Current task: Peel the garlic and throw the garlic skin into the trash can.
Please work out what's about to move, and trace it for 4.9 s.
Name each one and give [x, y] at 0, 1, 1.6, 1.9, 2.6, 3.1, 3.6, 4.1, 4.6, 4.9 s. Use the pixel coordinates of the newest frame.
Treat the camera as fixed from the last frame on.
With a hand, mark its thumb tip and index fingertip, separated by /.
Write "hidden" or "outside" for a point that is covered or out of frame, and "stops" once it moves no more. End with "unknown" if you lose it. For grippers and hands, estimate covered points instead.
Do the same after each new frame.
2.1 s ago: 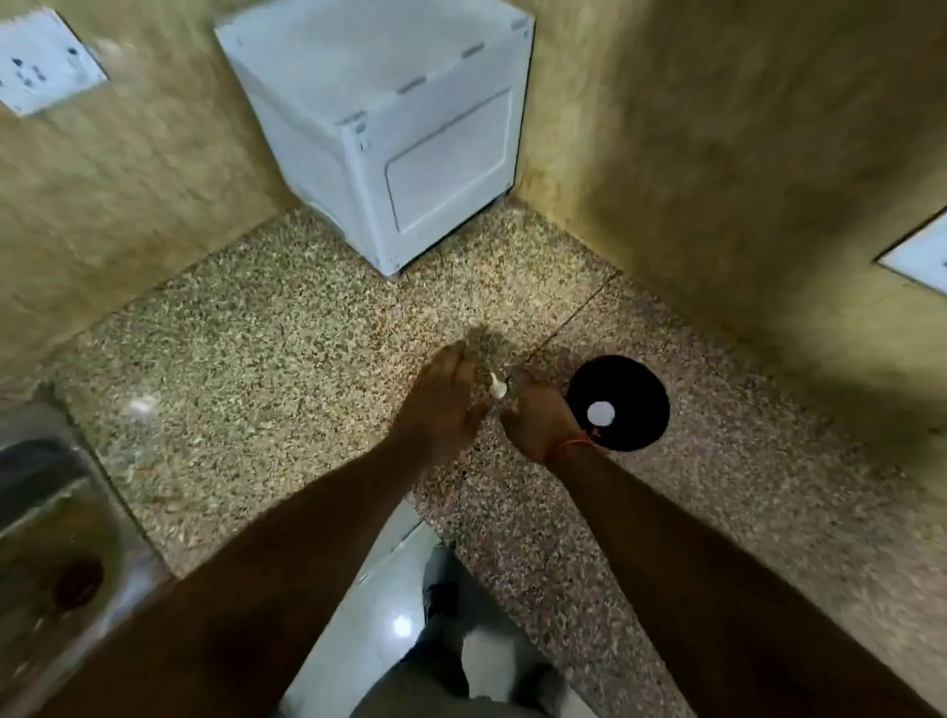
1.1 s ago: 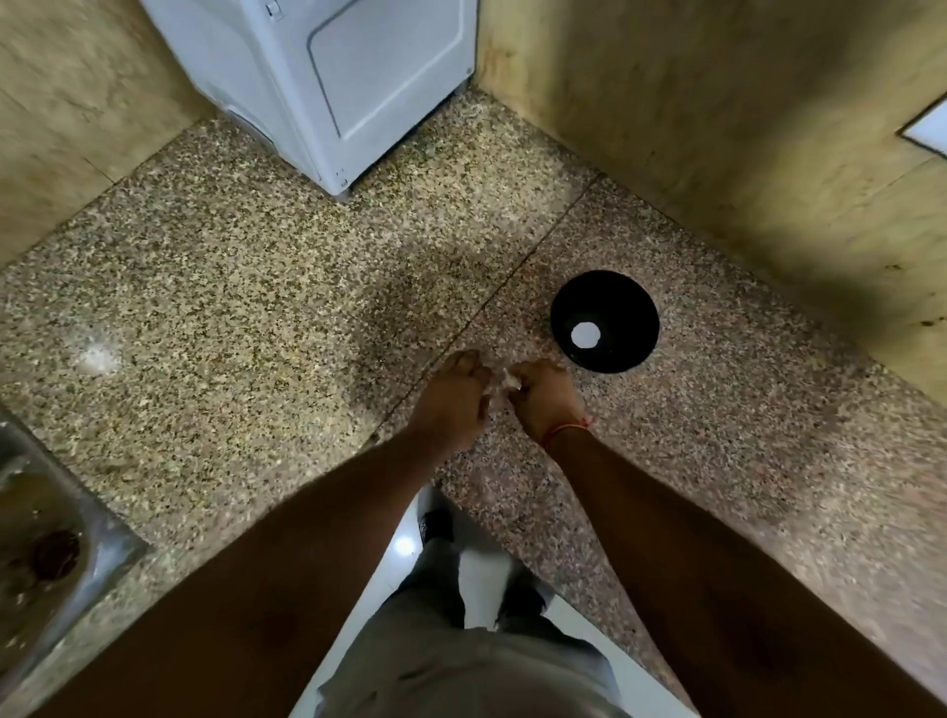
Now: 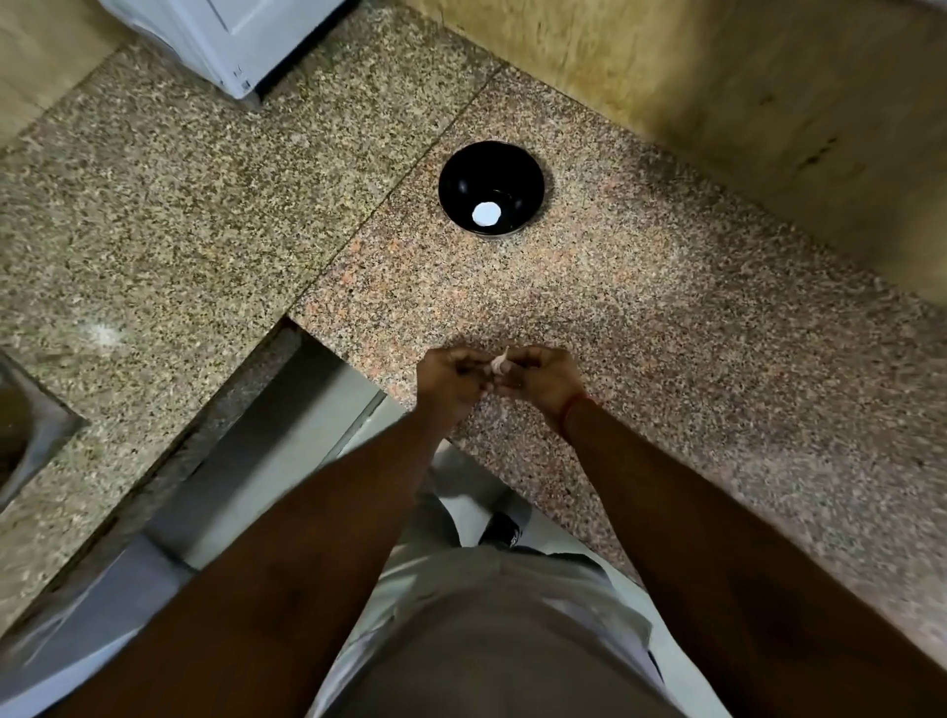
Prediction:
small white garlic bulb: [499, 363] [508, 351] [510, 351] [508, 351] [491, 339] [493, 327] [494, 316] stops
left hand: [486, 381]/[487, 371] [501, 357]/[499, 364] [505, 355]/[500, 361] [504, 356]/[499, 362] [476, 343]/[473, 348] [459, 319]/[465, 316] [462, 306]/[464, 309] [464, 349]/[462, 329] [500, 408]/[500, 402] [505, 410]/[501, 411]
right hand: [501, 372]/[501, 364] [511, 355]/[509, 352] [513, 354]/[513, 350] [512, 354]/[514, 349] [494, 341]/[495, 334] [496, 327]/[496, 316] [500, 325]/[497, 308] [513, 345]/[513, 334] [509, 412]/[510, 399] [508, 408]/[505, 404]

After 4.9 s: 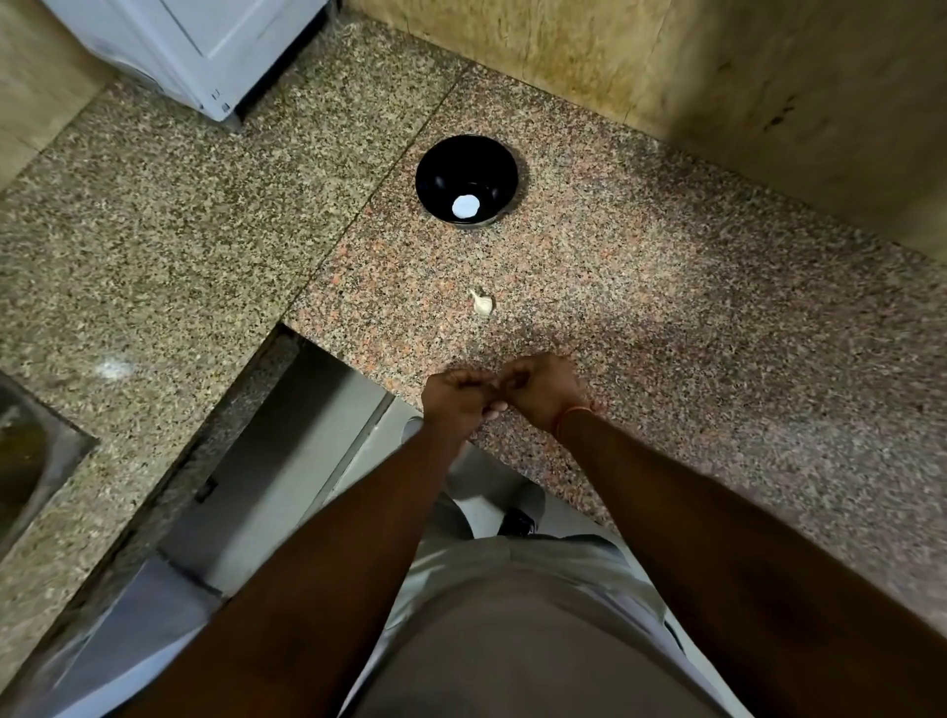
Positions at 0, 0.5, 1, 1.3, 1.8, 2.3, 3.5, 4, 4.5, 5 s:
thin garlic clove: [496, 386] [493, 396] hidden hidden hidden hidden [504, 381] [496, 377] [488, 374] [481, 368]
left hand: [499, 392]/[495, 393] [489, 398]/[490, 402] [481, 403]/[476, 411] [479, 402]/[473, 410] [482, 402]/[473, 408] [477, 400]/[468, 399] [497, 383]/[500, 393] [483, 383]/[485, 399] [480, 382]/[484, 394] [474, 380]/[477, 387]
right hand: [501, 389]/[498, 386] [501, 389]/[501, 398] [509, 386]/[498, 393] [515, 386]/[502, 396] [512, 386]/[501, 396] [512, 386]/[501, 392] [521, 379]/[513, 382] [514, 376]/[502, 385] [496, 381]/[490, 372] [490, 379]/[489, 370]

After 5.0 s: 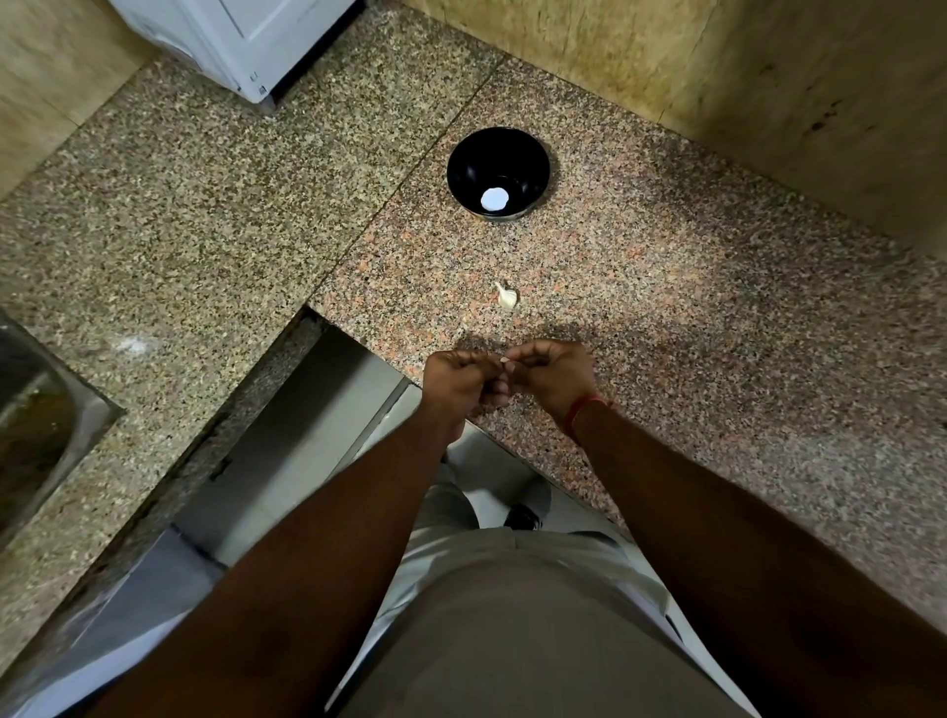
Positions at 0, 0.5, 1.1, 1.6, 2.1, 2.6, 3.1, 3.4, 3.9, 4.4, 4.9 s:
thin garlic clove: [505, 360] [506, 360] [514, 355] [521, 345] [540, 344] [553, 346] [547, 358] [549, 361] stops
left hand: [497, 371]/[499, 378] [500, 368]/[501, 375] [505, 364]/[509, 369] [513, 353]/[519, 362] [529, 351]/[533, 361] [526, 343]/[534, 363] [536, 363]/[540, 362] [535, 362]/[542, 372] [542, 367]/[544, 364] [539, 367]/[534, 377] [537, 369]/[537, 378]
right hand: [512, 372]/[512, 363] [513, 369]/[513, 362] [524, 365]/[519, 360] [529, 357]/[525, 345] [545, 350]/[546, 339] [556, 358]/[552, 347] [558, 364]/[557, 357] [560, 367]/[557, 362] [557, 370]/[555, 362] stops

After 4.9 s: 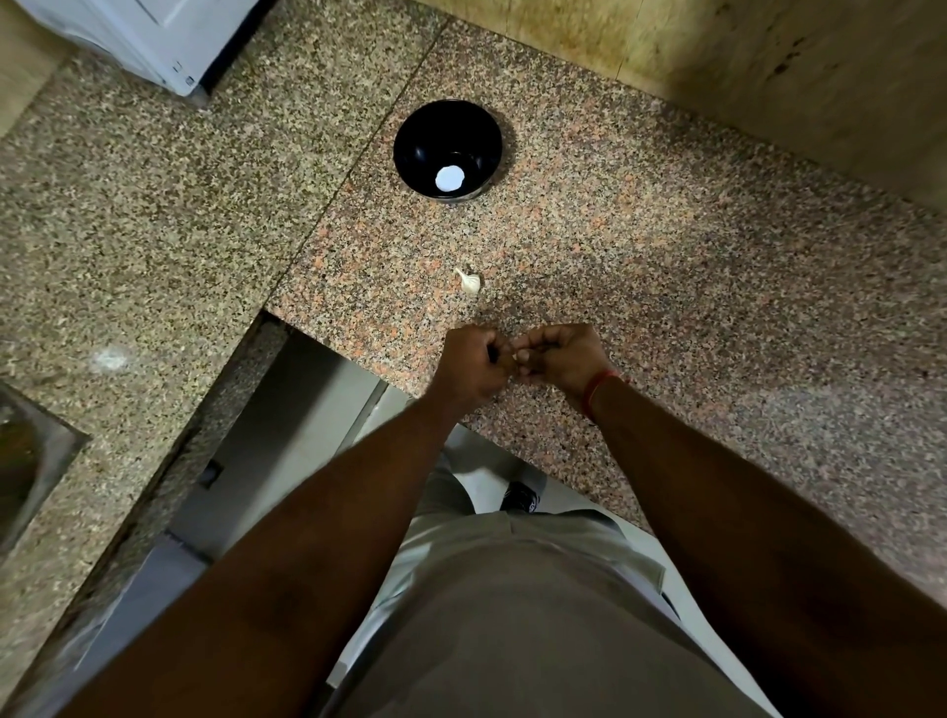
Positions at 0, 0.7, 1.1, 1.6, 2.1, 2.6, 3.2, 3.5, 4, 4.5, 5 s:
left hand: [505, 356]/[504, 367] [506, 351]/[503, 363] [489, 356]/[495, 368] [504, 347]/[505, 359] [506, 351]/[506, 364] [514, 347]/[518, 353] [501, 351]/[505, 359] [501, 343]/[515, 339] [490, 339]/[491, 349] [489, 351]/[491, 357] [500, 355]/[515, 350]
right hand: [522, 361]/[519, 352] [516, 355]/[518, 347] [529, 355]/[527, 348] [529, 355]/[528, 347] [529, 353]/[526, 344] [526, 348]/[526, 337] [537, 335]/[540, 328] [545, 339]/[548, 331] [546, 344]/[547, 339] [535, 355]/[535, 344] [528, 360]/[528, 352]

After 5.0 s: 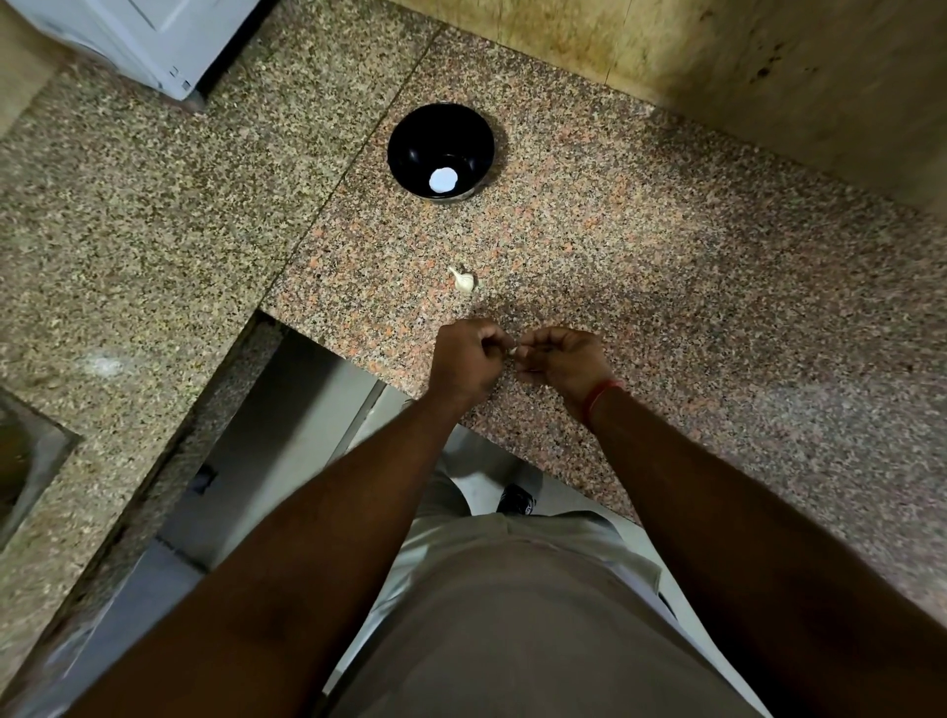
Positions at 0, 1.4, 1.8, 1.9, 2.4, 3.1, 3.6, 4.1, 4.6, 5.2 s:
thin garlic clove: [513, 351] [500, 333] [500, 330] [502, 332] [502, 327] [496, 319] [496, 324] [502, 325] stops
left hand: [494, 352]/[508, 346] [490, 342]/[491, 347] [493, 339]/[496, 344] [493, 338]/[498, 344] [497, 334]/[498, 339] [489, 332]/[492, 332] stops
right hand: [521, 356]/[521, 348] [504, 350]/[504, 332] [512, 346]/[503, 327] [510, 342]/[505, 326] [512, 335]/[508, 323] [503, 330]/[503, 318] [505, 330]/[501, 321] [506, 333]/[505, 323] [507, 330]/[504, 316] [514, 329]/[506, 311]

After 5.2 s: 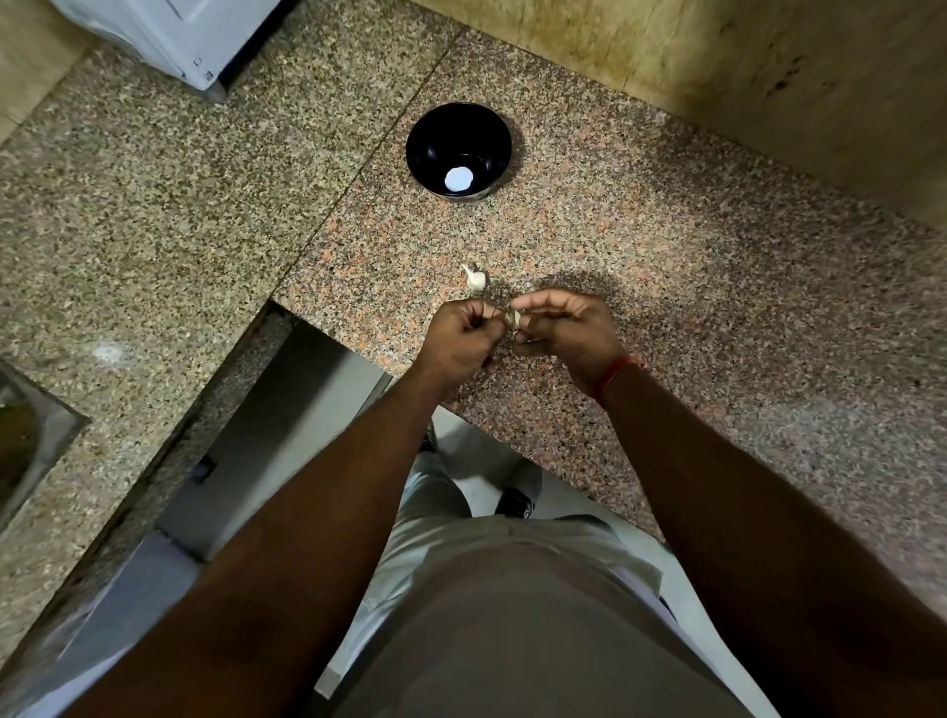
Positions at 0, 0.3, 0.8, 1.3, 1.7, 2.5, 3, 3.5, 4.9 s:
thin garlic clove: [515, 318] [517, 316] [525, 315] [521, 327] [518, 340] [521, 334] [550, 308] [539, 313] [539, 313]
left hand: [500, 323]/[501, 335] [503, 320]/[506, 331] [492, 326]/[492, 337] [494, 328]/[502, 326] [511, 312]/[509, 318] [500, 328]/[501, 342] [474, 350]/[482, 359] [478, 351]/[479, 358] [473, 351]/[477, 347]
right hand: [526, 328]/[518, 310] [525, 328]/[520, 314] [530, 331]/[529, 310] [525, 340]/[524, 310] [526, 354]/[511, 308] [529, 350]/[531, 315] [557, 313]/[548, 289] [577, 320]/[571, 296] [545, 354]/[520, 330]

